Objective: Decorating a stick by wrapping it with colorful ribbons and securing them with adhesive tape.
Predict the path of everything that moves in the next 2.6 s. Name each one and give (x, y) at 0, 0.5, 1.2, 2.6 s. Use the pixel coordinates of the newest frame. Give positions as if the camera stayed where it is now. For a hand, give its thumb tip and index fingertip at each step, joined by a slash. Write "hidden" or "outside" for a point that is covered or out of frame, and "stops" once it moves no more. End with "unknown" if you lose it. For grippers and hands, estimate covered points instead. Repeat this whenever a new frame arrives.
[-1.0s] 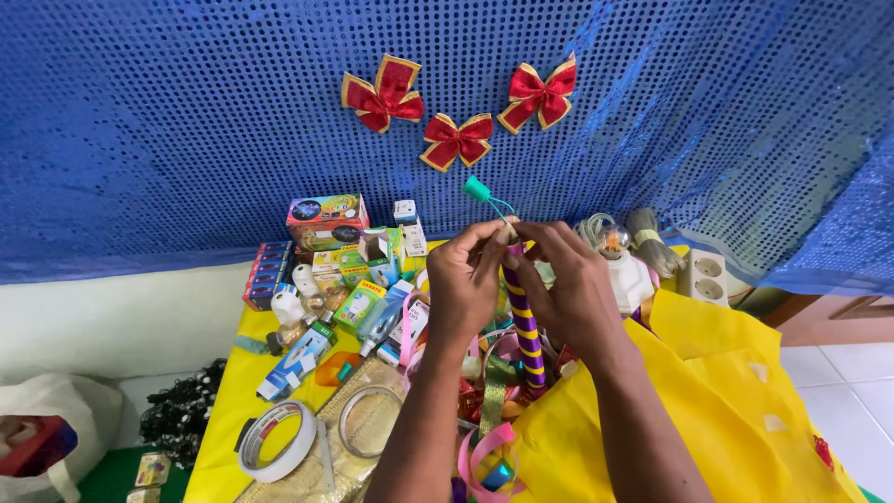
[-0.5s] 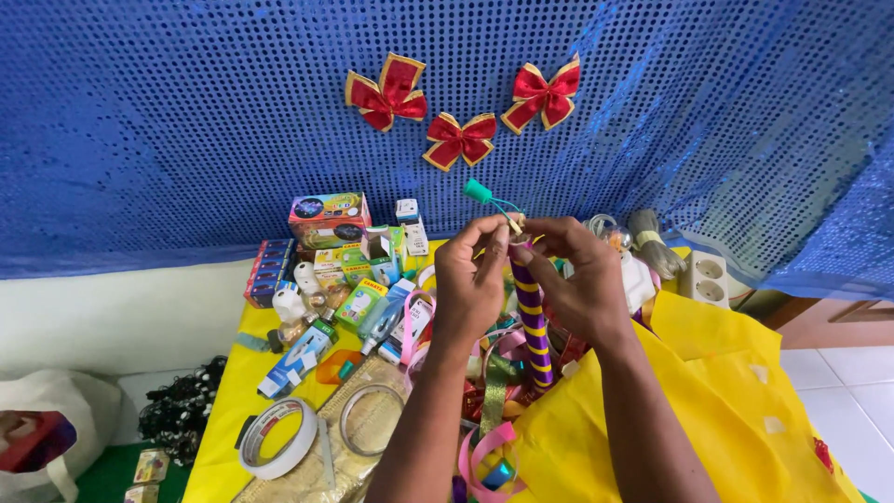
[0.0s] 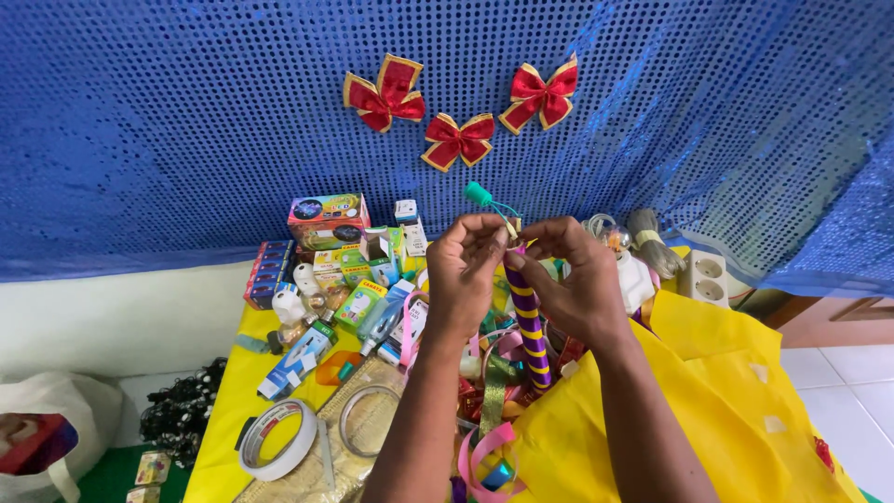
right hand: (519, 257)/(526, 233) (514, 255)/(523, 233) (509, 258)/(510, 246) (523, 261)/(527, 250)

